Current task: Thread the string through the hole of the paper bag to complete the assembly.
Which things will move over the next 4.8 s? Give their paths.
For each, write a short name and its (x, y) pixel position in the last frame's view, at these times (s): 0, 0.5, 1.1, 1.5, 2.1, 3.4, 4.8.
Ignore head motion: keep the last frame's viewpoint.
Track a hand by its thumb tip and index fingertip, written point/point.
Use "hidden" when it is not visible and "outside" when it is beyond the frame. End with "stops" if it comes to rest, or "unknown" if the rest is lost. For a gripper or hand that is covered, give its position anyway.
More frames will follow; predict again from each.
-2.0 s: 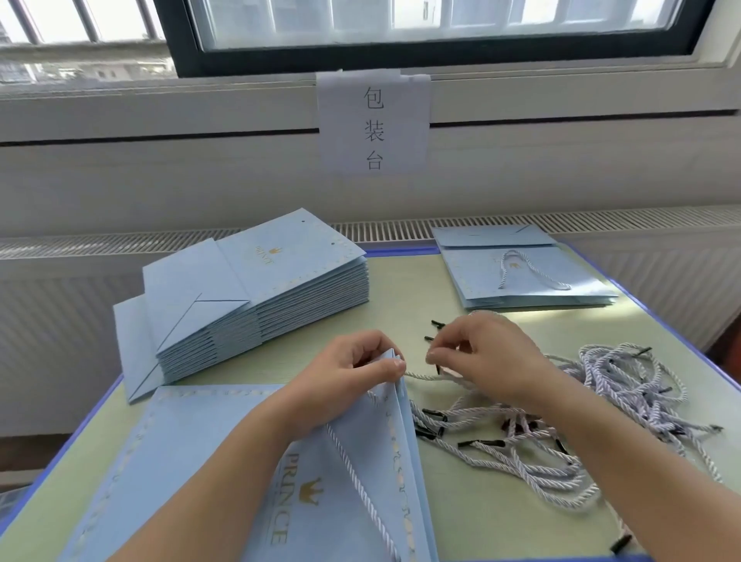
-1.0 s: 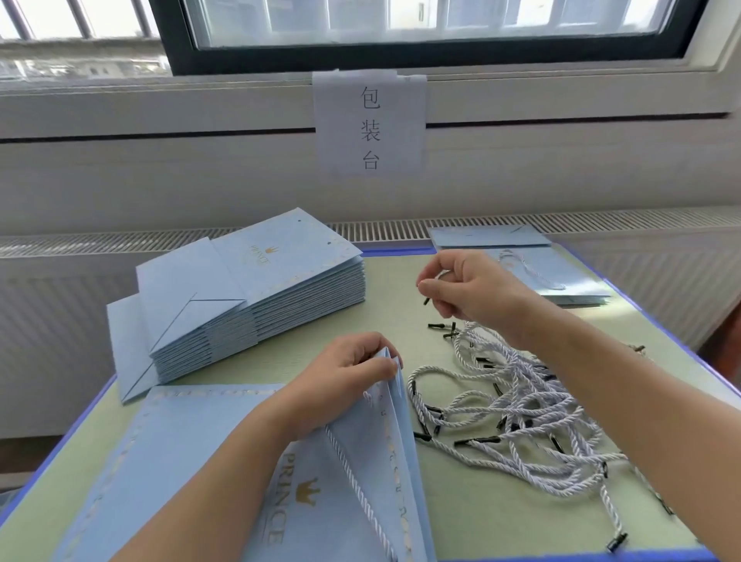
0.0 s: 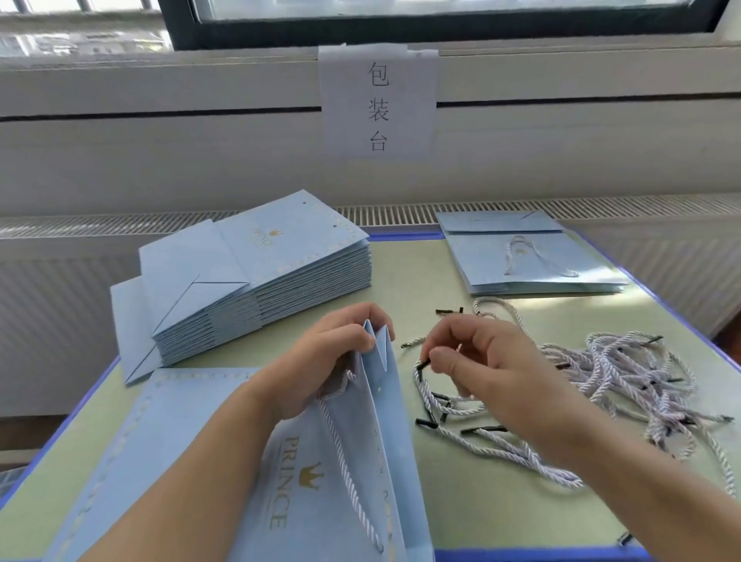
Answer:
white rope handle with black tips: (446, 406) (444, 432) (449, 438) (451, 451) (453, 448) (434, 407) (517, 279)
left hand: (377, 351)/(394, 344) (370, 355)/(386, 348) (369, 354)/(389, 344) (364, 352)/(387, 336) (358, 358)/(368, 354) (354, 359)/(359, 354) (345, 357)/(351, 350)
right hand: (425, 353)/(424, 367) (390, 370)/(396, 392) (374, 378)/(380, 399) (368, 377)/(374, 398) (372, 381)/(374, 411) (359, 395)/(354, 397) (614, 240)/(578, 227)

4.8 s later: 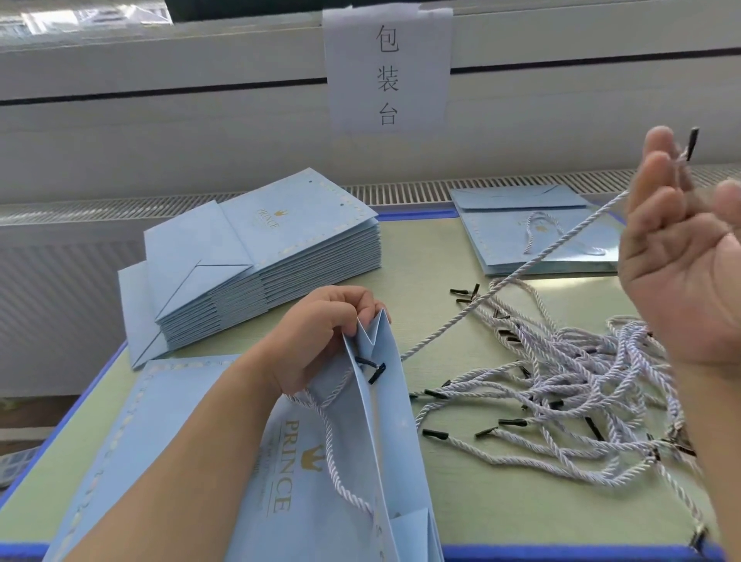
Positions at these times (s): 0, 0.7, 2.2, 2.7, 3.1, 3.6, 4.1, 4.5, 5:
light blue paper bag: (262, 463) (260, 460) (256, 457) (258, 455) (253, 456) (255, 457) (257, 459) (259, 458) (288, 461)
white rope handle with black tips: (538, 257) (461, 370) (418, 418) (432, 425) (460, 458) (475, 446) (511, 391) (494, 413) (520, 455)
left hand: (352, 341)/(358, 333) (345, 336)/(351, 326) (346, 328)/(351, 320) (352, 336)/(362, 331) (341, 328)/(347, 320) (343, 331)/(347, 321) (347, 336)/(355, 327) (378, 324)/(377, 308) (427, 268)/(424, 257)
right hand: (650, 211)/(609, 198) (420, 435)/(425, 443) (398, 492)/(378, 434) (385, 481)/(379, 487) (382, 480)/(376, 470) (386, 388)/(366, 317) (470, 351)/(446, 326) (442, 328)/(427, 314) (406, 339)/(391, 295)

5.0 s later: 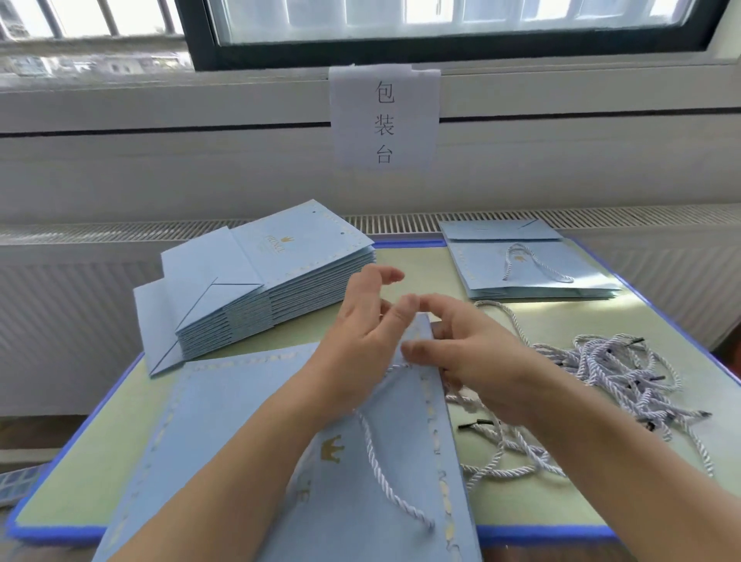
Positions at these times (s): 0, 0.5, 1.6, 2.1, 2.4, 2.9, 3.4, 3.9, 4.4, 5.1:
light blue paper bag: (295, 452) (351, 448) (532, 188) (530, 207) (533, 190) (508, 203) (527, 221) (517, 176) (529, 212) (521, 257)
white rope handle with black tips: (492, 446) outside (608, 315) (555, 280) (552, 265) (542, 265) (549, 183) (526, 156) (539, 197) (531, 244)
left hand: (415, 288)/(413, 280) (426, 505)/(425, 384) (464, 193)/(497, 198) (479, 209)/(468, 207) (476, 193)/(473, 184) (460, 215)/(458, 211) (468, 224)/(471, 216) (460, 190)/(458, 183) (473, 217)/(474, 203) (467, 251)/(455, 234)
right hand: (397, 348)/(385, 311) (477, 463)/(485, 411) (690, 128)/(612, 174) (600, 227)/(591, 209) (598, 203)/(595, 189) (573, 233)/(581, 169) (548, 188)/(549, 189) (638, 201)/(637, 202) (599, 216)/(568, 223) (585, 266)/(585, 256)

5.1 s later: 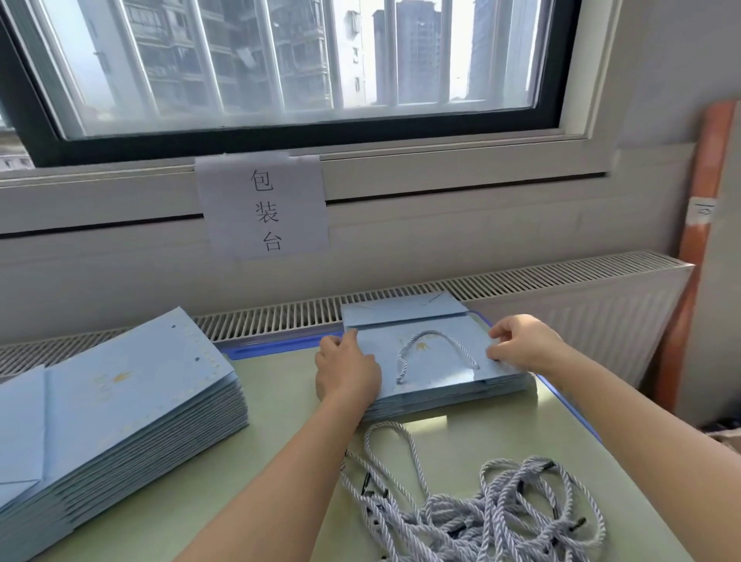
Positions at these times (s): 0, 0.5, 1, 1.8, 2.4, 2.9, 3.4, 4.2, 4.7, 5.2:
light blue paper bag: (79, 399) (79, 399) (91, 409) (116, 424) outside outside outside outside outside outside
left hand: (363, 350)/(351, 327) (403, 350)/(378, 331) (196, 381)/(193, 351) (66, 513)/(125, 455) (216, 438)/(211, 406) (231, 532)/(199, 554) (184, 545)/(224, 534) outside/(207, 535) outside/(198, 534) outside/(162, 548)
right hand: (490, 352)/(489, 337) (455, 348)/(466, 326) (337, 433)/(369, 449) (238, 353)/(205, 394) outside outside outside (233, 556)/outside outside outside

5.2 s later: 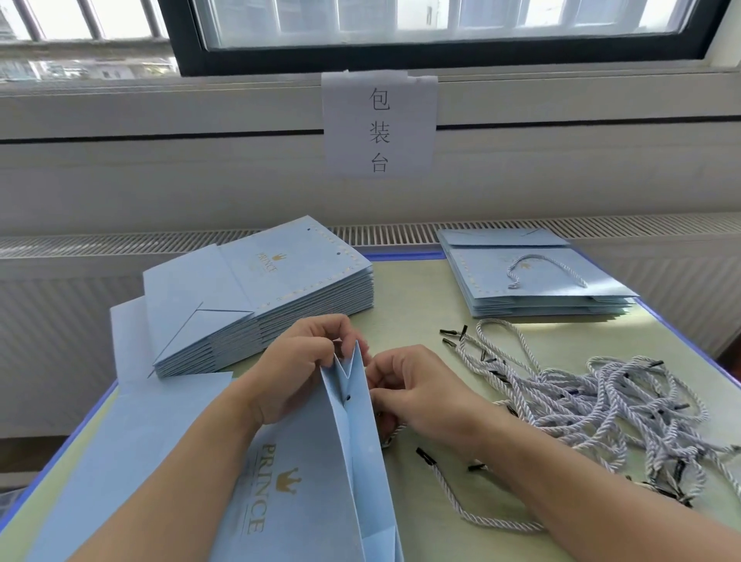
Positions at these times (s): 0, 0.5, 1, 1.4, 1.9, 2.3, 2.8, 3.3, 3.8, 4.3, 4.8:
white rope handle with black tips: (423, 426) (426, 429) (424, 428) (422, 430) (418, 429) (419, 423) (424, 409) (425, 415) (423, 419) (419, 423) (420, 425)
left hand: (331, 371)/(349, 359) (338, 368)/(350, 371) (333, 380)/(346, 382) (329, 377)/(343, 379) (330, 377)/(348, 377) (326, 374)/(342, 375) (324, 372)/(339, 374) (325, 367)/(335, 369) (328, 367)/(335, 368) (329, 373)/(344, 372) (327, 372)/(338, 371)
right hand: (363, 398)/(354, 406) (364, 389)/(360, 400) (361, 379)/(350, 383) (358, 390)/(349, 397) (347, 406)/(350, 377) (349, 394)/(338, 375) (390, 396)/(378, 386) (364, 380)/(358, 391) (342, 383)/(345, 398) (346, 402)/(356, 392) (343, 398)/(332, 408)

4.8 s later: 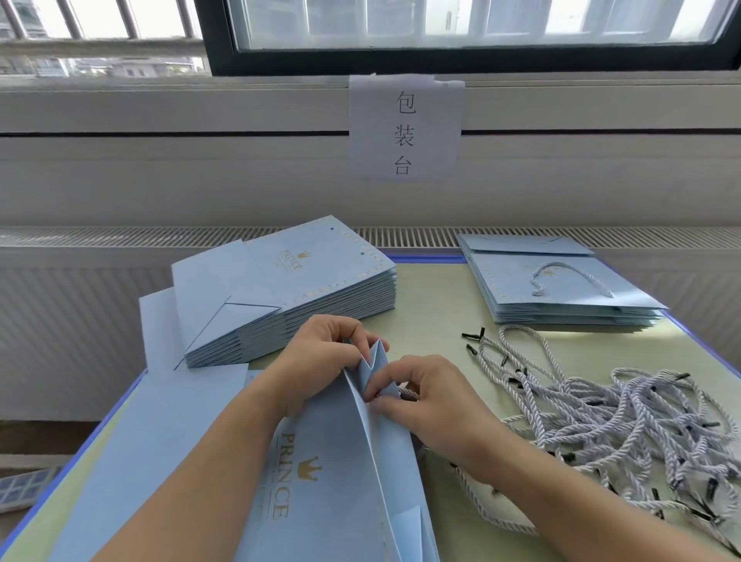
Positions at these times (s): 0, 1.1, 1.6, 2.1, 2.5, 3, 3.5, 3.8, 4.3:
white rope handle with black tips: (446, 426) (456, 406) (521, 315) (522, 350) (469, 411) (463, 413) (452, 413) (459, 431) (456, 416)
left hand: (353, 369)/(364, 369) (355, 362)/(367, 367) (360, 370)/(373, 374) (356, 370)/(367, 371) (344, 360)/(351, 358) (334, 354)/(340, 349) (338, 357)/(343, 349) (341, 352)/(352, 349) (346, 357)/(360, 359)
right hand: (368, 396)/(360, 405) (398, 361)/(402, 397) (610, 278)/(572, 269) (639, 254)/(609, 261) (434, 467)/(395, 457) (391, 488)/(403, 502) (376, 496)/(361, 492) (404, 471)/(397, 441) (394, 477)/(347, 475)

